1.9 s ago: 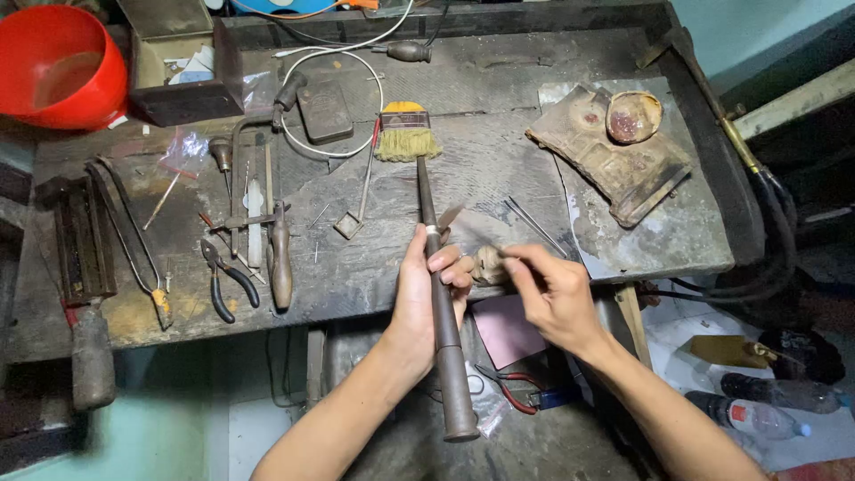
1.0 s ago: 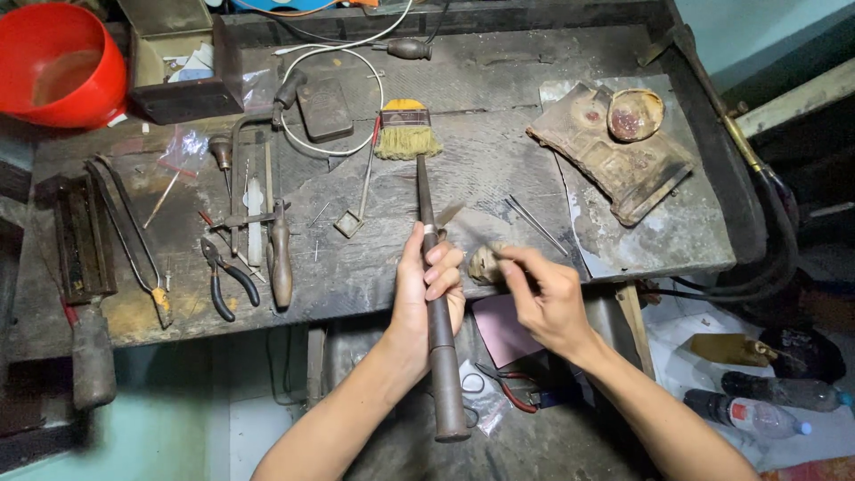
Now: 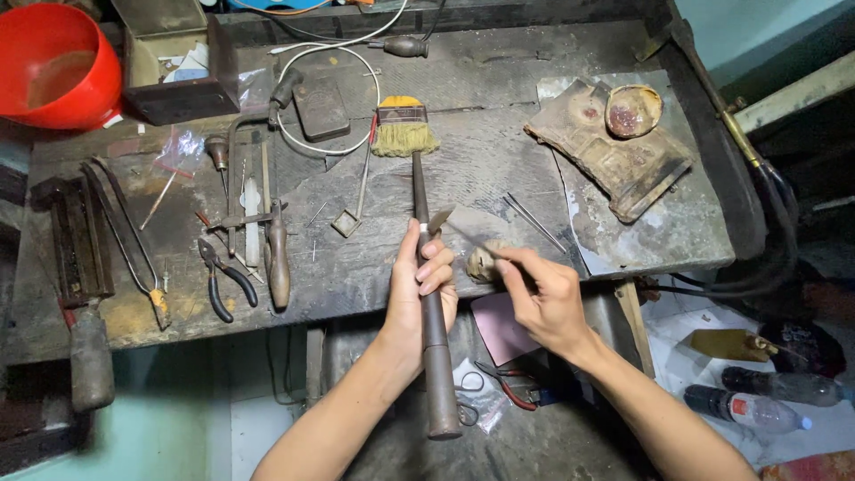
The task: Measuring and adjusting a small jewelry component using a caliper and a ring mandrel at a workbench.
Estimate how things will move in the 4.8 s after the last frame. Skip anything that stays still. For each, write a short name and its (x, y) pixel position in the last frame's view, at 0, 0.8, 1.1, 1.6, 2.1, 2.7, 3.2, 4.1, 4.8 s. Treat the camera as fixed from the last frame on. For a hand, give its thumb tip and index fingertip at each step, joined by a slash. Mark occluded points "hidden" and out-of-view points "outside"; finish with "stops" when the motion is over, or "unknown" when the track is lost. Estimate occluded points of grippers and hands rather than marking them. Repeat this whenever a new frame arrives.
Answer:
tapered steel ring mandrel: (430, 294) (469, 298) (486, 328) (484, 340) (492, 329) (464, 277) stops
small jeweler's hammer: (492, 251) (520, 322) (542, 385) (547, 398) (541, 346) (534, 230) (540, 225) (532, 234) (526, 238)
silver ring: (423, 227) (455, 257) (468, 295) (413, 250) (480, 272) (467, 208) (467, 213) stops
left hand: (413, 220)/(425, 242) (435, 256)/(477, 248) (481, 303)/(510, 316) (420, 260)/(418, 242) (480, 271)/(503, 273) (454, 205)/(476, 235) (463, 205)/(477, 224) (459, 205)/(469, 223) (462, 209)/(469, 222)
right hand: (501, 262)/(490, 256) (488, 378)/(500, 378) (525, 414)/(544, 423) (538, 430)/(561, 441) (504, 403)/(537, 407) (553, 237)/(535, 230) (556, 240)/(541, 230) (545, 246)/(531, 239) (540, 245)/(528, 241)

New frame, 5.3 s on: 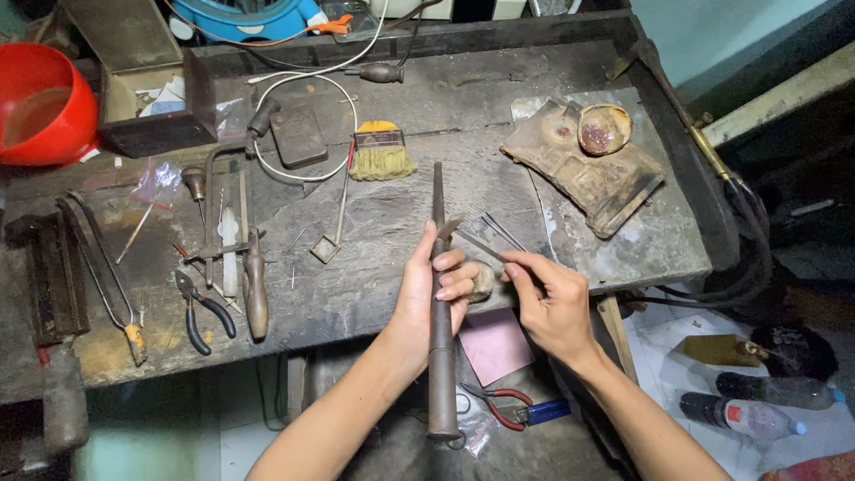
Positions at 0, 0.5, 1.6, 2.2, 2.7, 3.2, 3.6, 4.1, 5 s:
left hand: (432, 214)/(443, 246) (432, 220)/(442, 245) (437, 225)/(448, 244) (425, 216)/(444, 248) (431, 222)/(441, 245) (428, 218)/(443, 247) (422, 224)/(435, 246) stops

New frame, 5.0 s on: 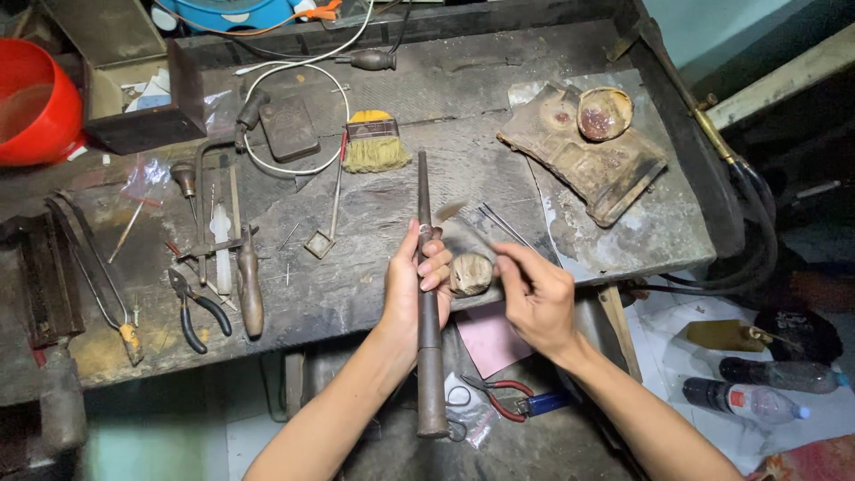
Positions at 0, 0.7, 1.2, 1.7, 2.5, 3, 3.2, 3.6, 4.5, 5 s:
tapered steel ring mandrel: (427, 294) (438, 291) (456, 290) (703, 249) (669, 182) (657, 177) stops
small jeweler's hammer: (493, 244) (507, 255) (491, 256) stops
silver ring: (425, 228) (431, 236) (460, 296) (380, 246) (419, 264) (432, 281) (440, 293) (460, 305) (422, 275) (428, 279)
left hand: (413, 217)/(428, 240) (415, 219)/(461, 230) (463, 302)/(480, 295) (400, 250)/(385, 232) (423, 269)/(419, 255) (440, 291)/(429, 260) (451, 298)/(439, 260) (467, 315)/(450, 269) (425, 279)/(421, 266) (434, 285)/(426, 272)
right hand: (505, 258)/(491, 248) (517, 267)/(511, 257) (529, 389)/(531, 407) (705, 295)/(727, 286) (677, 233)/(701, 216) (473, 318)/(466, 252) (515, 304)/(457, 235) (550, 303)/(459, 234) (467, 234)/(463, 233) outside

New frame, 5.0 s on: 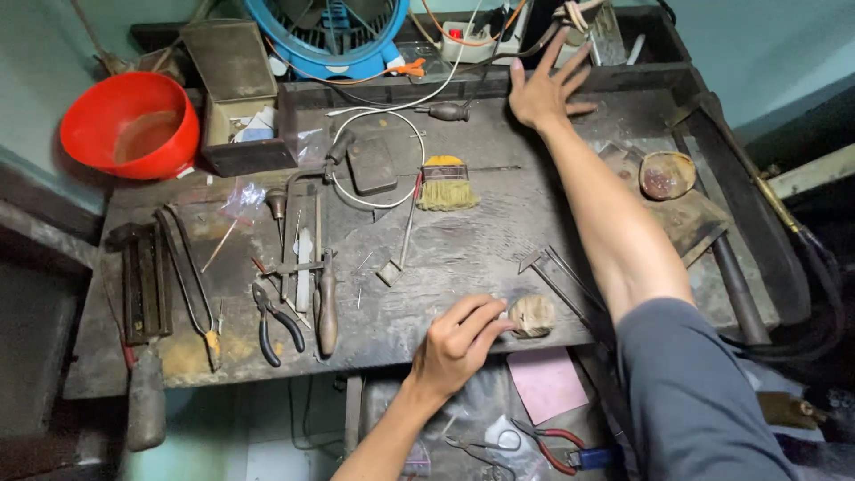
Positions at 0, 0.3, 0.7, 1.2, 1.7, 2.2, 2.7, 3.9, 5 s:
silver ring: (504, 315) (503, 313) (497, 309) (504, 314) (507, 327) (533, 351) (495, 316) (516, 333) (514, 338)
left hand: (509, 322)/(502, 309) (509, 322)/(503, 305) (507, 316)/(501, 300) (509, 323)/(499, 326) (511, 338)/(486, 339) (534, 353)/(532, 332) (501, 324)/(493, 308) (514, 341)/(503, 306) (525, 349)/(507, 304)
right hand: (516, 61)/(566, 29) (509, 47)/(556, 17) (514, 142)/(534, 121) (524, 323)/(519, 321) (517, 361)/(523, 329) (616, 372)/(553, 290) (657, 328)/(566, 270) (526, 336)/(523, 324) (519, 341)/(515, 335)

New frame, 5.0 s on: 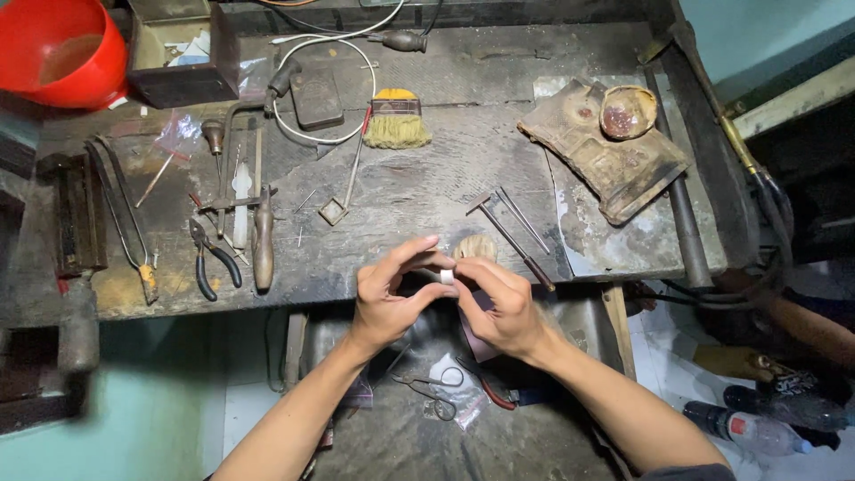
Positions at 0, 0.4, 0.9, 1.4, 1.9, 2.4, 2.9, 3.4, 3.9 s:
silver ring: (446, 275) (450, 276) (448, 275) (455, 268) (461, 262) (459, 266) (453, 267) (442, 269) (416, 244)
left hand: (454, 286)/(435, 239) (455, 286)/(437, 241) (442, 279)/(422, 234) (446, 279)/(423, 229) (452, 278)/(452, 257) (450, 273)/(455, 269) (452, 273)/(444, 272) (445, 269)/(447, 254) (418, 250)/(418, 230)
right hand: (454, 280)/(450, 273) (457, 280)/(451, 270) (451, 283)/(453, 265) (457, 275)/(461, 263) (463, 272)/(470, 252) (459, 273)/(469, 258) (459, 273)/(468, 259) (468, 266)/(474, 256) (575, 212)/(590, 194)

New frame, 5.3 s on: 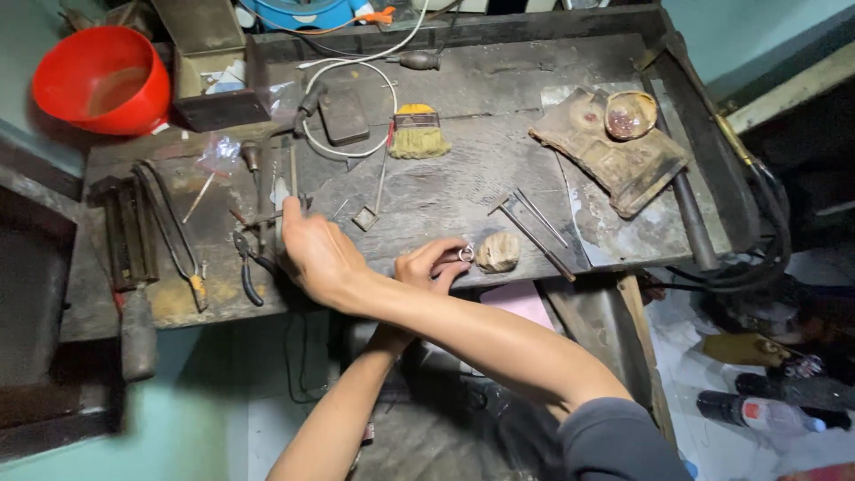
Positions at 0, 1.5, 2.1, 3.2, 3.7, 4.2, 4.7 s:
silver ring: (466, 253) (513, 230) (516, 229) (517, 230) (518, 235) stops
jeweler's saw with wooden handle: (278, 214) (546, 267) (546, 268) (532, 271) stops
left hand: (468, 263)/(467, 248) (508, 231)/(517, 227) (510, 236)/(501, 221) (511, 239)/(504, 224) (512, 245)/(512, 228) stops
right hand: (299, 253)/(294, 224) (538, 327)/(547, 296) (540, 309)/(539, 289) (529, 308)/(533, 290) (529, 314)/(537, 289) stops

